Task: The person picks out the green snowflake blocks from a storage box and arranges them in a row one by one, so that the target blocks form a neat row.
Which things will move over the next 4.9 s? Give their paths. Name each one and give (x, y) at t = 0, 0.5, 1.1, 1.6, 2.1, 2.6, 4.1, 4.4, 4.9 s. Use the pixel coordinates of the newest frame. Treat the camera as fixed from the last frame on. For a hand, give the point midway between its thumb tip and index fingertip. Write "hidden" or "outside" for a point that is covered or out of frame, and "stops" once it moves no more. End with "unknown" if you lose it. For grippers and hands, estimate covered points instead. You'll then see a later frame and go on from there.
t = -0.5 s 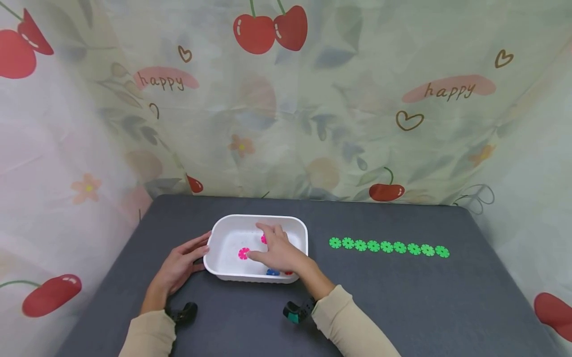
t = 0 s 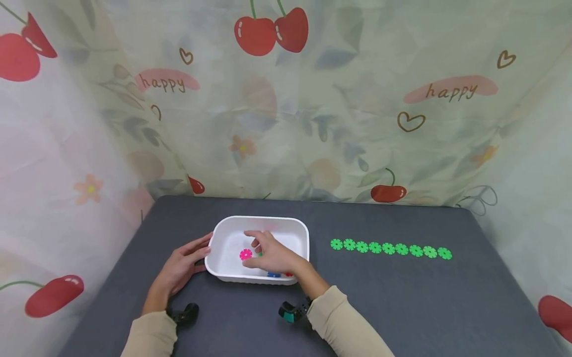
green snowflake block: hidden (261, 259) (261, 259) (261, 257) (257, 243) (274, 218) (342, 224) (356, 228) (377, 230)
right hand: (246, 245) (252, 245) (258, 253) (259, 253) (255, 242) (272, 216) (339, 219) (354, 221) (374, 223)

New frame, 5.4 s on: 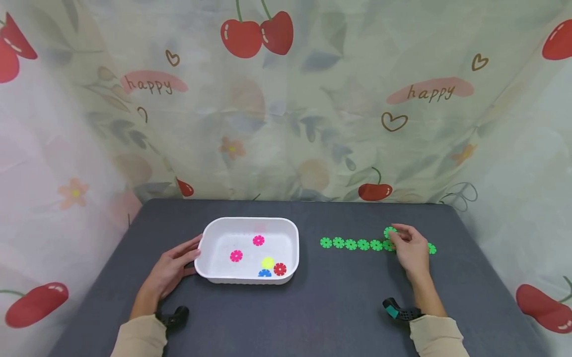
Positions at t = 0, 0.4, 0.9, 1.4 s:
green snowflake block: (390, 233) (413, 237) (442, 242) (443, 248)
right hand: (387, 225) (411, 230) (438, 236) (442, 241)

